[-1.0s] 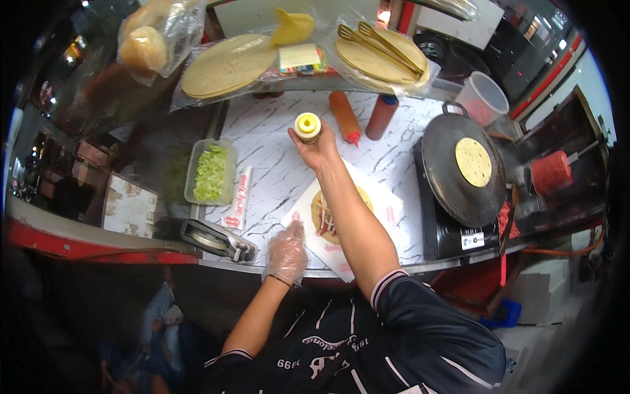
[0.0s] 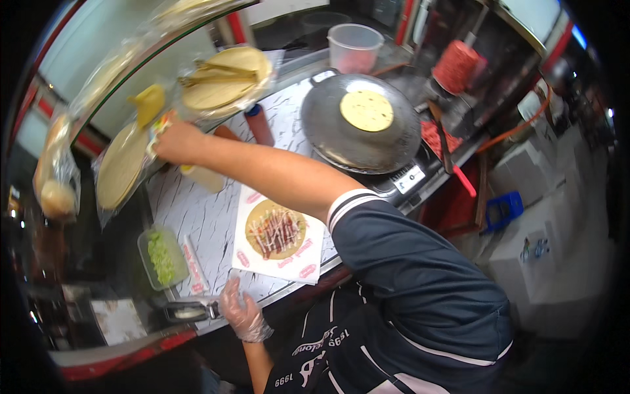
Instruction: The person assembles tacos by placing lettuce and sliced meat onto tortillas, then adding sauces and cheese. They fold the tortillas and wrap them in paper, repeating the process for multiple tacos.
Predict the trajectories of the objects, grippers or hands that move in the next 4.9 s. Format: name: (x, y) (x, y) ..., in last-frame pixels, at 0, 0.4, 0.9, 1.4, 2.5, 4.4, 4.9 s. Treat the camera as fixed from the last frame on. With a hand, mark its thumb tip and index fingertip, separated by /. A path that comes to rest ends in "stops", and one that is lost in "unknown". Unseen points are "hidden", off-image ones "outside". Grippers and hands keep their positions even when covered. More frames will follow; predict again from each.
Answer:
cheese slice in clear plastic wrapper: (155, 146) (265, 252) (327, 242) (315, 244) (309, 259) (282, 266) (299, 267)
left hand: (245, 294)/(236, 277) (251, 255)/(253, 239) (309, 252)/(311, 234) (298, 263)/(303, 240) (293, 280)/(292, 263) (276, 275)/(273, 262) (300, 266)/(305, 262)
right hand: (169, 151)/(170, 148) (297, 256)/(291, 251) (367, 228)/(372, 223) (413, 203)/(419, 196) (317, 216)/(319, 215) (317, 281)/(299, 266) (315, 278)/(321, 272)

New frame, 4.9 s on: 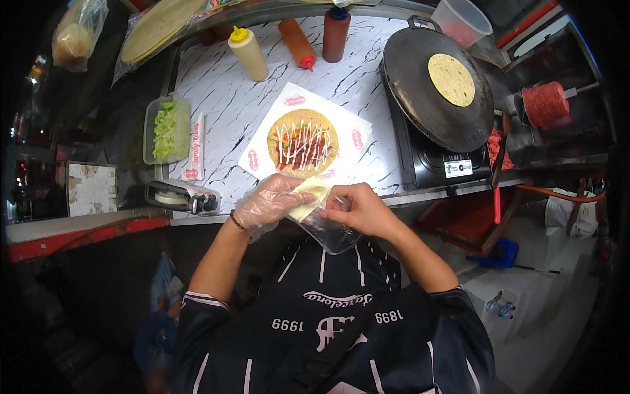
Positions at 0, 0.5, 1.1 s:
cheese slice in clear plastic wrapper: (310, 198) (310, 195) (330, 190)
left hand: (312, 197)/(319, 195) (311, 186)/(312, 187) (292, 157)/(276, 131)
right hand: (322, 218)/(330, 214) (321, 215)/(329, 211) (337, 210)/(347, 211)

